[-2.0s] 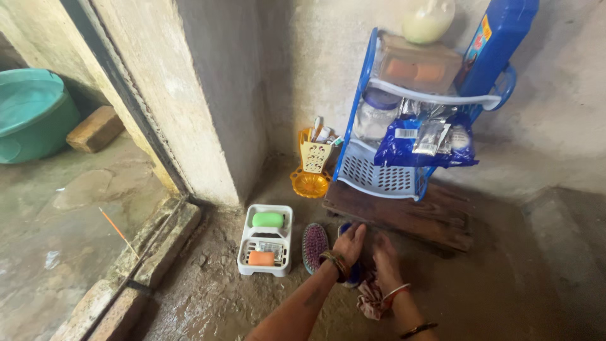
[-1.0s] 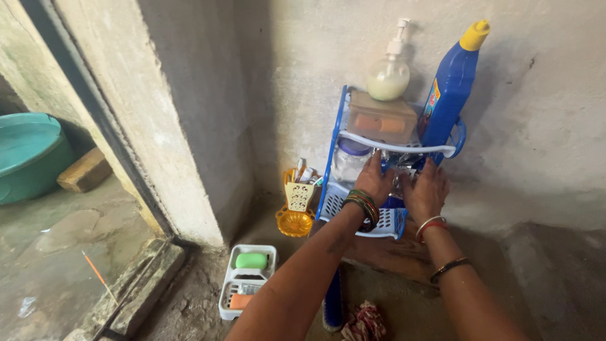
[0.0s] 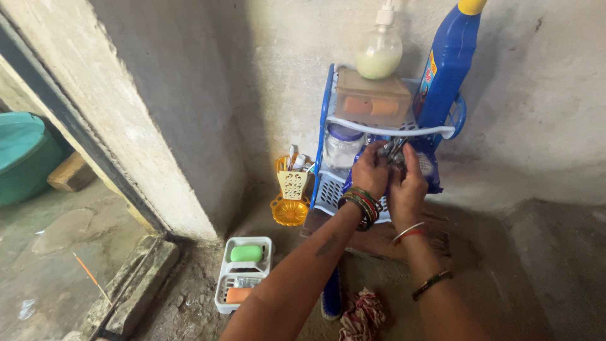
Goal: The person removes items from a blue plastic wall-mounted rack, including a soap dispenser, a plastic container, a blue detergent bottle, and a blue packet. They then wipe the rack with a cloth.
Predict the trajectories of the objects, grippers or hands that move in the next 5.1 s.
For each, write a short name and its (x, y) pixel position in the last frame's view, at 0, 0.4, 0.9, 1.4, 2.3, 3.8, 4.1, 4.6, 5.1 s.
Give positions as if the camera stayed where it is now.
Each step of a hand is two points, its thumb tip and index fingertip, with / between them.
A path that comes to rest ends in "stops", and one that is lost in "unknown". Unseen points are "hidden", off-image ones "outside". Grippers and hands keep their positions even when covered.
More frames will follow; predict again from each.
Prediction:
strip of shampoo sachets: (394, 152) (379, 180) (382, 219) (374, 281) (348, 281) stops
round pump soap dispenser: (379, 52) (379, 52) (379, 52) (379, 52) (379, 52) (378, 45) (381, 47) (383, 44) (395, 56)
left hand: (381, 159)/(382, 145) (371, 199)/(364, 177) (366, 252)/(376, 241) (356, 271)/(360, 266) (364, 245)/(365, 221) (370, 74)/(352, 55) (375, 68)/(350, 55) (372, 68)/(355, 43) (381, 76)/(362, 55)
right hand: (397, 168)/(409, 144) (384, 208)/(392, 187) (380, 258)/(391, 234) (382, 279)/(378, 255) (380, 242)/(377, 228) (386, 60)/(400, 42) (380, 62)/(387, 52) (383, 61)/(391, 41) (395, 81)/(407, 55)

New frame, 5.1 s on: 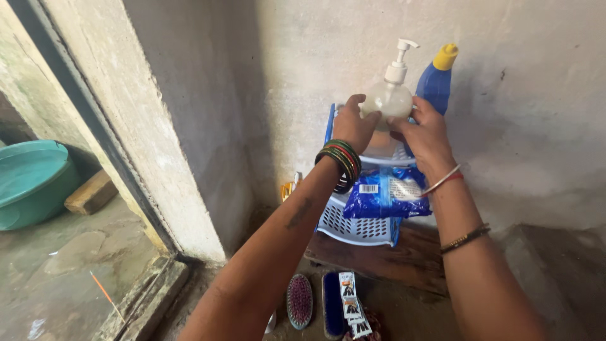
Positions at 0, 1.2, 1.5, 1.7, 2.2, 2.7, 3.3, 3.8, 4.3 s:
round pump soap dispenser: (388, 100) (407, 279) (404, 306) (401, 317) (405, 329) stops
translucent plastic box of soap bars: (380, 142) (380, 142) (380, 142) (380, 142) (380, 142) (380, 142) (380, 142) (376, 130) (369, 129)
left hand: (378, 114)/(361, 96) (402, 299)/(388, 268) (399, 322)/(387, 298) (400, 335)/(384, 308) (400, 332)/(396, 315) (401, 270)/(398, 243) (397, 195)/(387, 163) (377, 137)/(346, 110) (363, 136)/(336, 116)
right hand: (389, 119)/(398, 98) (421, 291)/(427, 274) (419, 318)/(420, 300) (417, 328)/(418, 312) (427, 322)/(422, 308) (415, 259)/(415, 249) (405, 178)/(410, 162) (385, 132)/(406, 115) (377, 122)/(395, 114)

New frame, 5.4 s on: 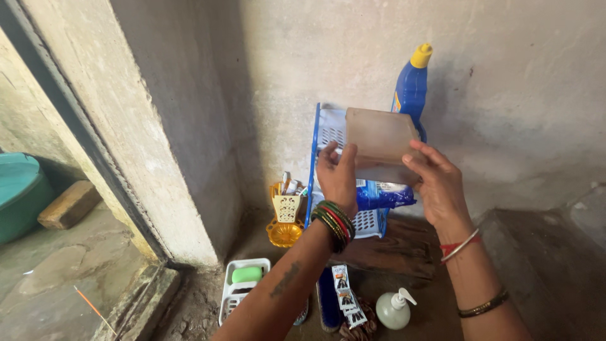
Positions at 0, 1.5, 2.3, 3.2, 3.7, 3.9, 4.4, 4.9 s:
translucent plastic box of soap bars: (381, 144) (435, 251) (413, 252) (419, 253) stops
left hand: (352, 145)/(339, 140) (425, 267)/(410, 249) (400, 262)/(388, 253) (394, 194)/(388, 173) (402, 109)/(382, 112) (403, 97)/(391, 104) (403, 95)/(395, 101) (406, 93)/(398, 95)
right hand: (408, 158)/(409, 144) (460, 264)/(461, 257) (435, 261)/(439, 261) (413, 182)/(413, 173) (414, 111)/(441, 95) (411, 110)/(423, 104) (404, 115)/(407, 101) (412, 109)/(415, 91)

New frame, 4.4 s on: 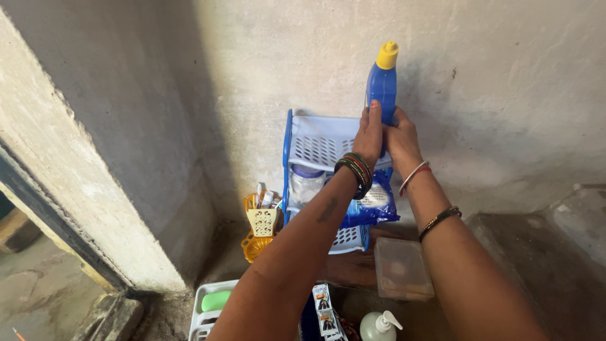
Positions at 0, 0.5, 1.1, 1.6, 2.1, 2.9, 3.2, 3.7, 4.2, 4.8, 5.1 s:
blue cleaner bottle with yellow cap: (381, 98) (383, 89) (379, 116) (367, 103) (363, 108) (358, 105) (363, 110) (375, 113) (385, 115) (398, 153) (375, 188)
blue three-tier plastic rack: (331, 175) (331, 175) (331, 175) (331, 175) (333, 180) (332, 178) (335, 180) (334, 183) (334, 184) (335, 181) (330, 189)
left hand: (374, 101)/(367, 106) (374, 101)/(369, 101) (367, 136)/(363, 130) (364, 171)/(348, 143) (340, 175)/(352, 171) (336, 168)/(351, 161) (349, 172)/(349, 157) (364, 181)/(340, 146) (357, 176)/(337, 147) (340, 170)/(334, 167) (331, 184)/(333, 164)
right hand: (376, 122)/(380, 106) (382, 117)/(386, 97) (372, 141)/(383, 124) (358, 123)/(371, 117) (354, 128)/(368, 123) (349, 126)/(362, 114) (354, 129)/(366, 119) (364, 135)/(377, 127) (371, 138)/(386, 126) (386, 184)/(401, 167) (362, 215)/(376, 199)

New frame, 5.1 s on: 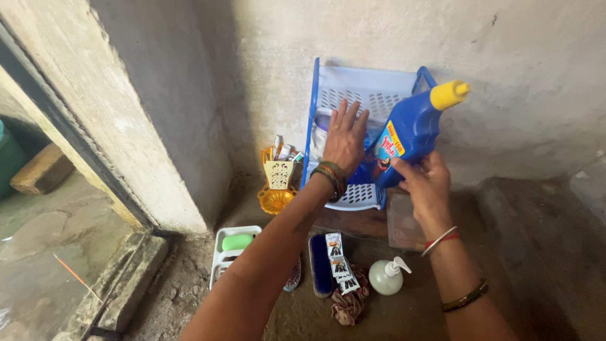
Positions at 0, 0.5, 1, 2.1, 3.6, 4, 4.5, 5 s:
blue cleaner bottle with yellow cap: (409, 134) (387, 135) (377, 148) (359, 201) (358, 198) (357, 198) (359, 205) (360, 236)
blue three-tier plastic rack: (363, 134) (358, 129) (363, 129) (366, 129) (374, 128) (369, 126) stops
left hand: (361, 130)/(365, 109) (351, 182)/(344, 154) (333, 170)/(346, 145) (347, 185)/(336, 154) (326, 222)/(334, 203) (337, 199)/(331, 174) (338, 199)/(344, 165) (356, 205)/(343, 166)
right hand: (395, 160)/(408, 145) (380, 156)/(395, 144) (371, 176)/(387, 160) (350, 220)/(365, 216) (350, 218)/(366, 211) (348, 218)/(364, 211) (348, 223)/(364, 216) (365, 241)/(372, 226)

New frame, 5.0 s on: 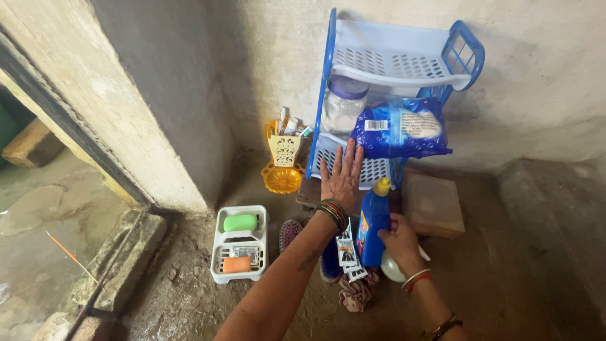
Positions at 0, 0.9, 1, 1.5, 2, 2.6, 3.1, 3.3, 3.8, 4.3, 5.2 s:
blue cleaner bottle with yellow cap: (374, 225) (392, 223) stops
blue detergent packet: (401, 129) (412, 120) (411, 116) (417, 111) (423, 105) (428, 108) (439, 110) (439, 103) (443, 110) (473, 120) (551, 214)
left hand: (370, 191)/(356, 148) (371, 169)/(351, 135) (373, 162)/(349, 131) (362, 134)/(341, 130) (362, 129)/(361, 131) (338, 118)/(354, 127) (340, 115)/(364, 125) (337, 114)/(361, 125) (343, 114)/(360, 129) (347, 108)/(373, 122) (459, 216)/(430, 175)
right hand: (378, 229)/(385, 213) (418, 134)/(417, 144) (420, 129)/(415, 139) (415, 123)/(410, 126) (403, 122)/(401, 124) (415, 128)/(411, 127) (420, 141)/(420, 140) (423, 141)/(425, 136) (430, 155)/(438, 146) (451, 154)/(444, 151) (593, 221)/(523, 211)

